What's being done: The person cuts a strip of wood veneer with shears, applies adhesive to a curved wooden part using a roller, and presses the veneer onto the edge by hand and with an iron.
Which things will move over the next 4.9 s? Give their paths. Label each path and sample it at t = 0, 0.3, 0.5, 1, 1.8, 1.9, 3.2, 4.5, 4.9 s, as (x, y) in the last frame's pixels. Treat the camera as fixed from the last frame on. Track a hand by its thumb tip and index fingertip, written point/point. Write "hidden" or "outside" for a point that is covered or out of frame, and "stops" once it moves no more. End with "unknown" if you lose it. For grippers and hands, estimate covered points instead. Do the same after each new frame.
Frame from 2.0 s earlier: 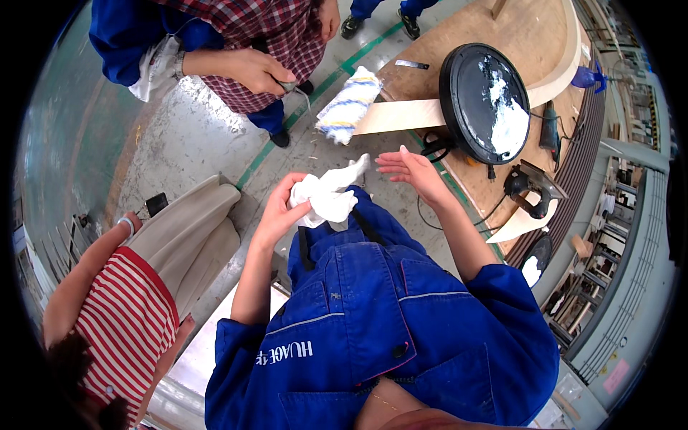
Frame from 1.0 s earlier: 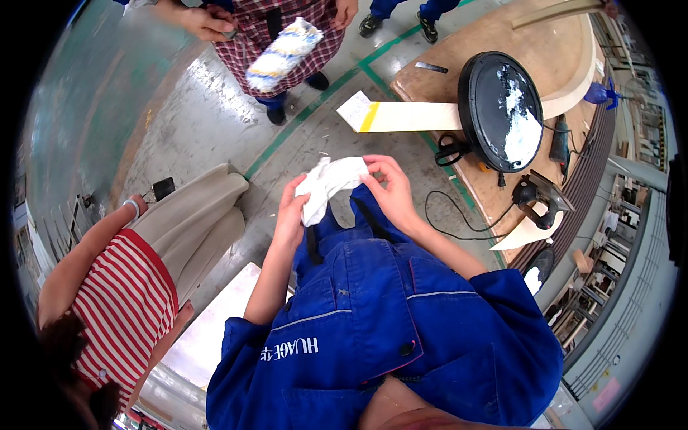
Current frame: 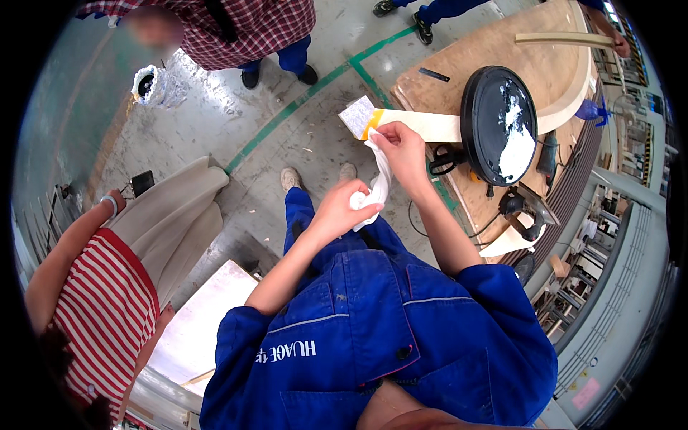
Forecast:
white cloth rag: (376, 188) (365, 188) (366, 186) (367, 181) (369, 176) (369, 177) (375, 212) (479, 307) (504, 304)
left hand: (378, 209)/(364, 197) (364, 209)/(350, 196) (366, 207)/(353, 194) (369, 203)/(356, 189) (373, 196)/(360, 183) (374, 196)/(361, 183) (375, 220)/(376, 199) (466, 300)/(468, 281) (492, 284)/(495, 276)
right hand: (375, 137)/(379, 133) (374, 138)/(378, 138) (372, 137)/(378, 137) (375, 129)/(381, 130) (382, 121)/(386, 122) unknown

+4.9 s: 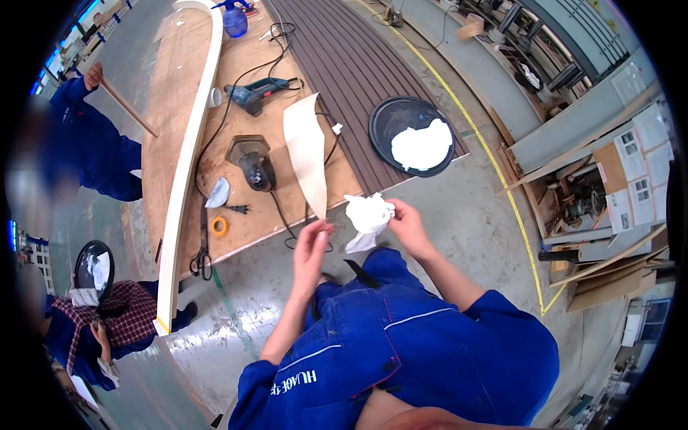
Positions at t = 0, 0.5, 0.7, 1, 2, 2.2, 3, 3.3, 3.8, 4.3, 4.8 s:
white cloth rag: (368, 216) (420, 87) (396, 100) (388, 118) (393, 118) (402, 112) stops
pale wood veneer sheet: (305, 148) (305, 148) (305, 148) (305, 148) (305, 148) (305, 148) (305, 148) (305, 148) (310, 151) (349, 191) (332, 274)
left hand: (324, 236)/(324, 223) (315, 257)/(320, 255) (339, 255)/(345, 253) (352, 265)/(356, 264) (361, 253)/(360, 254) (359, 264)/(359, 264) (349, 279)/(350, 277) (355, 289)/(353, 288) (360, 291)/(360, 290) (309, 252)/(312, 235) (312, 308)/(299, 302)
right hand: (381, 217)/(376, 205) (424, 92)/(424, 89) (407, 103)/(409, 96) (397, 118)/(394, 110) (384, 108)/(381, 105) (373, 116)/(368, 113) (343, 179)/(337, 171) (314, 165)/(314, 167) (308, 140)/(307, 141) (382, 225)/(375, 226) (375, 270)/(354, 263)

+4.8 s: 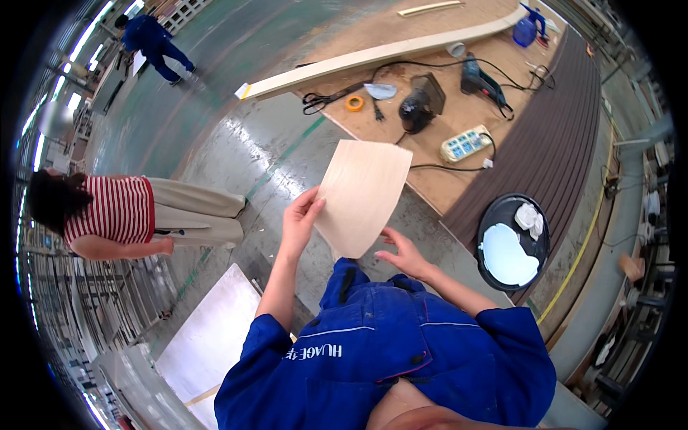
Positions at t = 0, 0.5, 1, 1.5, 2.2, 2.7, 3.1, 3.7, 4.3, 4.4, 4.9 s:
pale wood veneer sheet: (360, 193) (222, 201) (210, 141) (213, 97) (230, 87) stops
left hand: (321, 201)/(322, 188) (230, 189)/(238, 179) (211, 139)/(221, 131) (222, 96)/(227, 92) (241, 93)/(247, 91) (244, 92)/(250, 90) stops
right hand: (378, 249)/(378, 229) (303, 185)/(302, 171) (255, 156)/(257, 152) (242, 119)/(245, 120) (245, 108)/(250, 111) stops

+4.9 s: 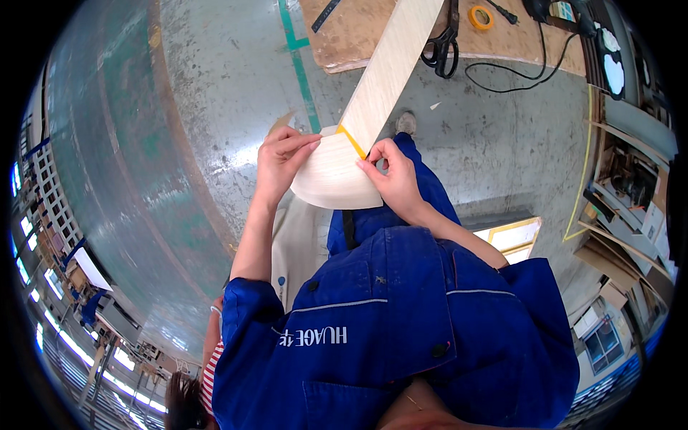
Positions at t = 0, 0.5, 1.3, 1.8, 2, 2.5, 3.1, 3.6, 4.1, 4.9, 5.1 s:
black electric iron: (557, 12) (557, 12) (557, 12) (557, 12) (557, 12) (557, 12) (557, 12) (557, 12) (557, 12) (556, 11) (569, 64)
left hand: (314, 146)/(317, 136) (314, 146)/(317, 136) (312, 149)/(317, 137) (314, 151)/(318, 140) (317, 158)/(322, 147) (313, 178)/(321, 157) (310, 177)/(316, 158) (327, 188)/(333, 168) (318, 186)/(331, 161) (317, 184)/(331, 154) (323, 176)/(334, 146)
right hand: (361, 164)/(373, 160) (361, 164)/(373, 159) (361, 168)/(360, 162) (356, 148)/(376, 158) (359, 158)/(383, 174) (351, 167)/(375, 179) (346, 167)/(369, 180) (347, 157)/(367, 171) (434, 85)/(432, 96) (556, 7)/(554, 12) (573, 37)/(567, 49)

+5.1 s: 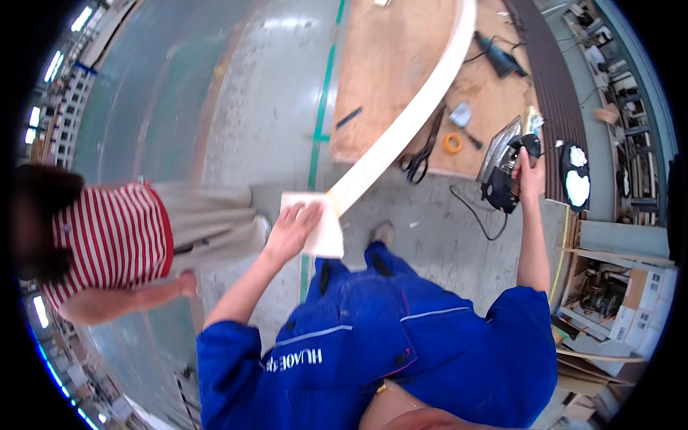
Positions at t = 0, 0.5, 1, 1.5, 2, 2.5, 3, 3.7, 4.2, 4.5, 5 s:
black electric iron: (507, 167) (385, 249) (351, 246) (357, 244) (355, 242) (351, 242) (352, 241) (343, 232) (343, 231) (344, 230) (344, 224)
left hand: (303, 229)/(319, 209) (323, 224)/(330, 203) (325, 224)/(334, 204) (326, 210)/(331, 201) (328, 204)/(329, 191) stops
right hand: (522, 148)/(517, 161) (401, 232)/(418, 198) (358, 232)/(372, 204) (364, 238)/(379, 210) (358, 239)/(373, 212) (354, 239)/(368, 212) (355, 236)/(370, 210) (346, 226)/(360, 201) (346, 224)/(360, 198) (348, 223)/(361, 197) (348, 218)/(362, 193)

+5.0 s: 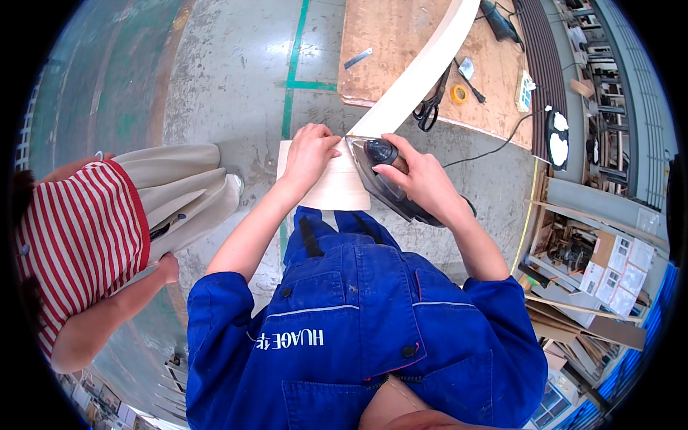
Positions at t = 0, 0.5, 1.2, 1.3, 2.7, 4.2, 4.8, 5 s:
left hand: (336, 154)/(339, 140) (336, 153)/(339, 139) (336, 154)/(334, 111) (336, 154)/(334, 111) (332, 147)/(331, 138) (332, 140)/(330, 139) stops
right hand: (380, 171)/(388, 141) (380, 173)/(385, 141) (379, 171)/(383, 139) (379, 171)/(382, 139) (378, 171)/(380, 138) (382, 175)/(382, 141) (382, 183)/(381, 148) (382, 192)/(380, 156)

